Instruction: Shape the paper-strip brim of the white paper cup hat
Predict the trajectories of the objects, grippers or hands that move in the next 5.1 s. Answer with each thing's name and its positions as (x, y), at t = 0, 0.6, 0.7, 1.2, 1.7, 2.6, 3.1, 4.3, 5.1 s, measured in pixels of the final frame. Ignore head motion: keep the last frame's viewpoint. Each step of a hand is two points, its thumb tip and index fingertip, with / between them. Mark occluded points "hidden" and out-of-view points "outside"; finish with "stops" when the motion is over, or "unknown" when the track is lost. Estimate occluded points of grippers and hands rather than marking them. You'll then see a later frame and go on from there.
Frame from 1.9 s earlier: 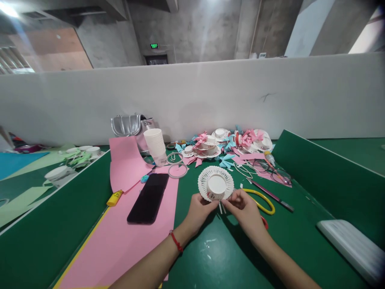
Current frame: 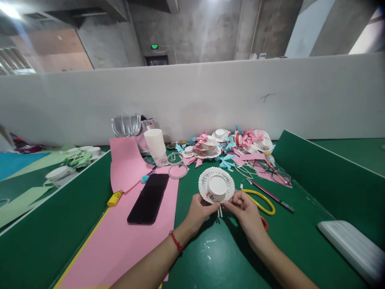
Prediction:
white paper cup hat: (217, 185) (215, 188) (215, 187) (216, 186) (215, 187) (218, 184) (217, 185) (215, 185) (208, 183)
left hand: (224, 205)/(220, 196) (225, 205)/(222, 194) (225, 205)/(221, 195) (225, 205)/(221, 197) (224, 205)/(221, 195) (222, 202)/(218, 207) (224, 204)/(221, 201) (222, 202)/(219, 203) (217, 196)/(212, 198)
right hand: (223, 201)/(236, 204) (223, 203)/(236, 205) (223, 203)/(237, 205) (223, 202)/(237, 204) (223, 202)/(236, 204) (226, 197)/(238, 197) (223, 200)/(236, 197) (221, 203)/(232, 202) (225, 207)/(219, 206)

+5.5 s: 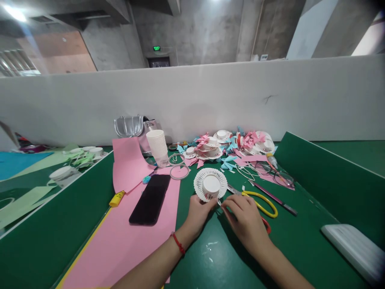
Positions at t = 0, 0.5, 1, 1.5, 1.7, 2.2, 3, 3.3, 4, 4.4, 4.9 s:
white paper cup hat: (211, 185) (218, 188) (222, 189) (223, 187) (223, 187) (223, 188) (219, 189) (218, 188) (221, 189) (221, 189) (217, 187)
left hand: (220, 200)/(215, 203) (225, 203)/(224, 202) (229, 209)/(225, 207) (228, 207)/(226, 206) (227, 206)/(225, 208) (227, 207)/(226, 205) (224, 207)/(221, 210) (223, 204)/(220, 209) (224, 206)/(224, 205) (227, 207)/(225, 204) (224, 206)/(222, 198)
right hand: (225, 206)/(222, 209) (229, 202)/(225, 201) (227, 201)/(227, 204) (228, 201)/(229, 204) (228, 201)/(230, 204) (227, 202)/(229, 205) (226, 202)/(227, 205) (225, 204)/(224, 207) (226, 205)/(226, 208) (228, 205)/(226, 207) (225, 202)/(229, 203)

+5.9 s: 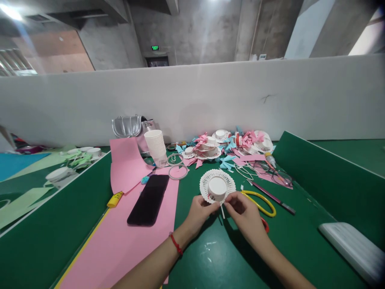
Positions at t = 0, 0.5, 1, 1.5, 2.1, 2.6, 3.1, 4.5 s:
white paper cup hat: (217, 187) (214, 186) (212, 186) (215, 188) (218, 187) (217, 186) (217, 186) (214, 208)
left hand: (223, 204)/(219, 208) (220, 202)/(217, 204) (220, 201)/(216, 204) (221, 204)/(221, 201) (221, 206)/(222, 200) (222, 204)/(222, 197) (222, 205)/(222, 197) (221, 196)/(228, 204)
right hand: (224, 202)/(226, 203) (220, 206)/(223, 205) (226, 210)/(218, 210) (224, 208)/(218, 208) (225, 200)/(222, 205) (225, 200)/(223, 202) (226, 203)/(221, 204) (227, 207)/(220, 206)

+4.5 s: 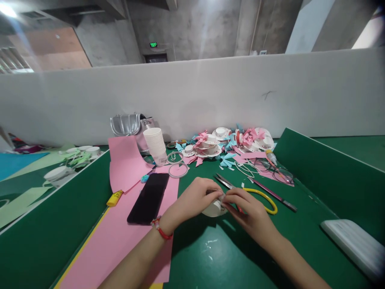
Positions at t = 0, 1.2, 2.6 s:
white paper cup hat: (215, 206) (223, 206) (222, 208)
left hand: (221, 194)/(229, 202) (229, 191)/(234, 199) (226, 191)/(227, 194)
right hand: (228, 205)/(221, 204) (235, 195)/(237, 199) (235, 196)/(232, 196)

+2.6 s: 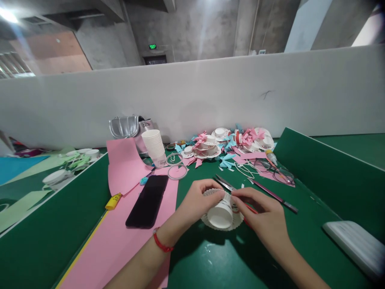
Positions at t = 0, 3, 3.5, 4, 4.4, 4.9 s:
white paper cup hat: (221, 211) (204, 200) (202, 185) stops
right hand: (234, 199)/(231, 198) (218, 214)/(212, 215) (212, 202)/(207, 196) (229, 209)/(222, 204) (232, 218)/(224, 209) (232, 219)/(224, 211)

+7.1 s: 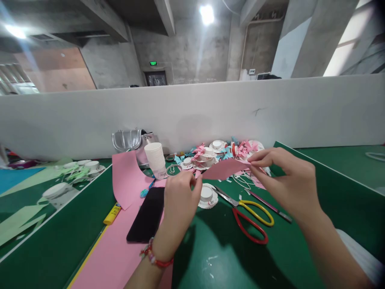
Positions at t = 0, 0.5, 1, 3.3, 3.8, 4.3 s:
small pink paper sheet: (225, 169) (223, 176) (221, 183) (220, 198) (230, 171) (210, 168)
right hand: (250, 168)/(254, 174) (238, 190)/(237, 192) (250, 187)/(243, 174) unknown

